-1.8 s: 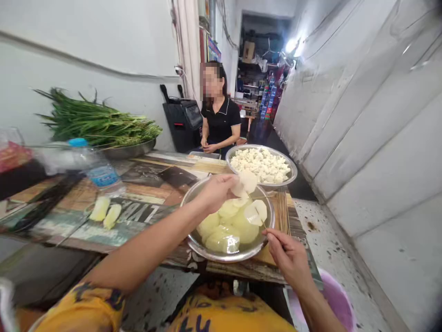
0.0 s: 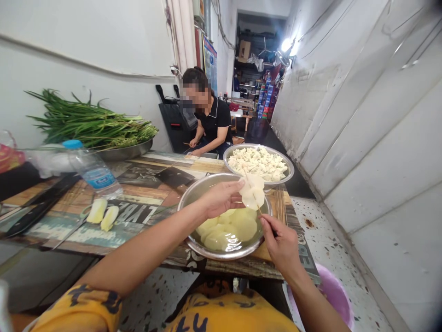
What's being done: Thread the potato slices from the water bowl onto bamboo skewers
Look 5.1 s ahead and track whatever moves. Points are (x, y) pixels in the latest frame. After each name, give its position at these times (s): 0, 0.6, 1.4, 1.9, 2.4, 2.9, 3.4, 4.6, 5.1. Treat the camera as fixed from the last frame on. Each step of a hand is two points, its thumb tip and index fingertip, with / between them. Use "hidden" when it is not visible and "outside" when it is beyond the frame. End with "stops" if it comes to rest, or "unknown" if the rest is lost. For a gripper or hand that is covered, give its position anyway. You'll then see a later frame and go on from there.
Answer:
bamboo skewer: (256, 200) (253, 185) (269, 190) (253, 216) (252, 213) (253, 213) (251, 212) (252, 210) (256, 203)
potato slice: (253, 197) (255, 193) (272, 202) (259, 230) (258, 227) (258, 225) (258, 224) (258, 223) (259, 216)
potato slice: (253, 183) (248, 170) (264, 176) (245, 203) (245, 202) (245, 201) (245, 199) (245, 198) (250, 190)
potato slice: hidden hidden hidden (234, 177) (234, 178) (235, 180) (234, 180) (237, 181) (243, 175)
left hand: (247, 183)/(253, 188) (257, 195)/(257, 201) unknown
right hand: (263, 221)/(256, 216) (259, 213)/(250, 209) (277, 223)/(271, 219) (270, 250)/(262, 247) (268, 247)/(260, 243) (268, 245)/(259, 240) (269, 243)/(260, 240) (270, 242)/(261, 240) (268, 237)/(260, 230)

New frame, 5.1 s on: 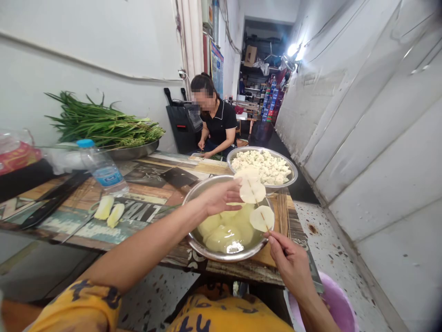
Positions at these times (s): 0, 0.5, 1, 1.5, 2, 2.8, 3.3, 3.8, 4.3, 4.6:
bamboo skewer: (258, 206) (259, 209) (259, 207) (264, 200) (255, 196) (250, 204) (251, 210) (253, 208) (255, 212) (257, 212)
potato slice: (262, 219) (262, 220) (263, 221) (266, 213) (259, 208) (253, 215) (256, 221) (259, 222) (261, 228) (263, 225)
potato slice: (253, 192) (255, 193) (256, 192) (263, 186) (251, 183) (246, 188) (251, 205) (253, 205) (253, 210) (256, 208)
potato slice: (247, 177) (245, 177) (246, 175) (257, 169) (243, 168) (236, 171) (237, 178) (240, 177) (241, 180) (241, 181)
left hand: (242, 178)/(245, 187) (255, 185)/(259, 191) (258, 187)/(262, 192) (259, 189)/(264, 194) (265, 200)/(265, 207) (248, 184)/(254, 185) (233, 170)/(240, 174) (239, 173)/(242, 172) stops
right hand: (270, 240)/(262, 234) (269, 244)/(260, 236) (271, 243)/(261, 238) (271, 237)/(262, 230) (266, 235)/(257, 232) (263, 243)/(255, 242) (268, 246)/(258, 244) (269, 250)/(259, 248) (278, 250)/(266, 254) (276, 251)/(267, 246)

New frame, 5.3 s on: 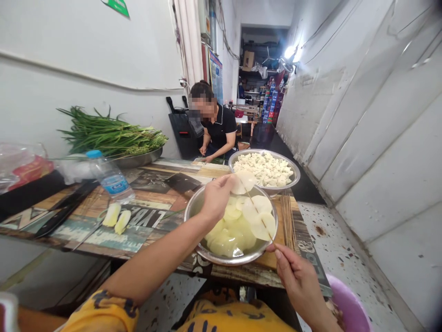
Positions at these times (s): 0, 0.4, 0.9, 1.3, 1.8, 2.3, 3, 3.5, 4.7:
bamboo skewer: (258, 212) (260, 211) (261, 214) (263, 212) (261, 212) (266, 209) (261, 210) (266, 216) (265, 206)
potato slice: (264, 226) (267, 225) (267, 227) (267, 225) (266, 224) (269, 217) (266, 218) (272, 228) (273, 217)
potato slice: (258, 208) (260, 209) (261, 211) (261, 209) (260, 209) (263, 201) (260, 202) (264, 210) (263, 202)
potato slice: (242, 183) (246, 183) (247, 186) (247, 184) (246, 184) (255, 188) (251, 190) (252, 192) (255, 183)
left hand: (239, 177)/(241, 176) (238, 179)/(242, 180) (239, 180)/(244, 181) (240, 177)/(245, 178) (239, 179)/(242, 177) (250, 182)/(252, 184) (250, 186)/(249, 188) (249, 185)/(251, 186) (242, 175)/(250, 183)
right hand: (276, 255)/(265, 250) (278, 253)/(267, 249) (281, 250)/(271, 244) (281, 249)/(269, 242) (280, 246)/(268, 244) (281, 240)/(271, 235) (279, 243)/(268, 240) (287, 256)/(278, 254) (283, 240)/(277, 247)

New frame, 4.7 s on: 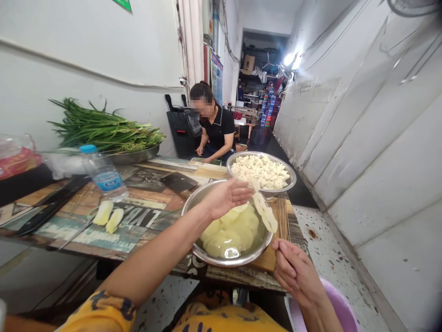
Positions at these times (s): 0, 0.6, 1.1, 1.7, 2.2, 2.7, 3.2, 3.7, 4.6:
bamboo skewer: (262, 208) (264, 201) (259, 196) (258, 206) (261, 208) (263, 205) (258, 195) (261, 202) (251, 211)
potato slice: (269, 219) (266, 210) (264, 207) (264, 218) (267, 220) (270, 219) (264, 209) (267, 217) (259, 223)
potato slice: (260, 204) (262, 193) (256, 189) (253, 191) (256, 194) (263, 199) (256, 190) (258, 192) (246, 201)
potato slice: (253, 185) (256, 176) (250, 170) (246, 174) (247, 175) (252, 172) (249, 164) (250, 167) (237, 178)
left hand: (241, 177)/(249, 185) (255, 190)/(260, 192) (266, 206)/(266, 205) (254, 187)/(257, 185) (259, 188)/(261, 188) (265, 191)/(269, 196) (266, 206)/(265, 208) (258, 197)/(262, 199) (231, 174)/(239, 173)
right hand: (279, 242)/(273, 249) (274, 232)/(270, 239) (268, 231)/(261, 236) (270, 234)/(261, 241) (271, 236)/(263, 242) (273, 234)/(264, 240) (264, 235)/(257, 236) (270, 236)/(263, 239) (266, 242)/(257, 246)

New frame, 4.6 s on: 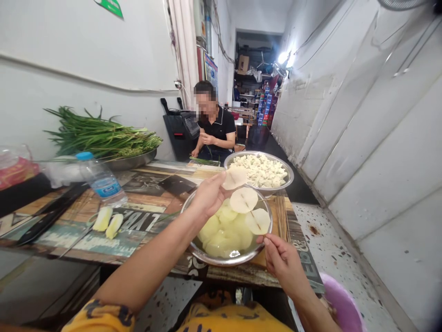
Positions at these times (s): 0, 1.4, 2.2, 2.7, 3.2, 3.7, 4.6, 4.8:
bamboo skewer: (249, 209) (270, 213) (258, 216) stops
potato slice: (258, 221) (288, 227) (276, 234) (276, 234) (277, 235) (270, 234) stops
potato slice: (244, 200) (268, 210) (258, 216) (258, 216) (257, 215) (254, 215) stops
potato slice: (234, 178) (218, 179) (226, 176) (228, 176) (228, 175) (230, 178) stops
left hand: (227, 174)/(236, 172) (224, 176)/(225, 176) (229, 178)/(228, 178) (230, 179)/(228, 180) (231, 178)/(229, 179) (231, 181)/(229, 186) (235, 182)/(234, 184) (235, 182)/(233, 183)
right hand: (264, 239)/(257, 244) (301, 244)/(294, 248) (287, 251)/(281, 259) (288, 252)/(283, 262) (288, 251)/(280, 259) (281, 251)/(276, 259) (282, 248)/(276, 257) (278, 254)/(271, 254)

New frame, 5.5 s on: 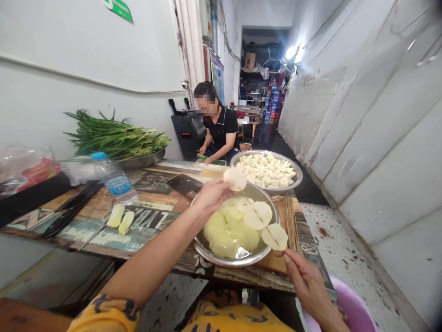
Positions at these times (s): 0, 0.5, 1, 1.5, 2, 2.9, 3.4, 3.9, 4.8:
potato slice: (235, 179) (235, 178) (235, 178) (238, 179) (240, 178) (242, 178) (244, 177) (247, 179) (241, 179)
left hand: (236, 182)/(235, 179) (235, 181)/(235, 177) (235, 180)/(235, 177) (236, 183)/(238, 179) (237, 181)/(239, 178) (241, 176)/(242, 178) (242, 177)/(242, 178) (242, 179)/(244, 185) (236, 173)/(236, 172)

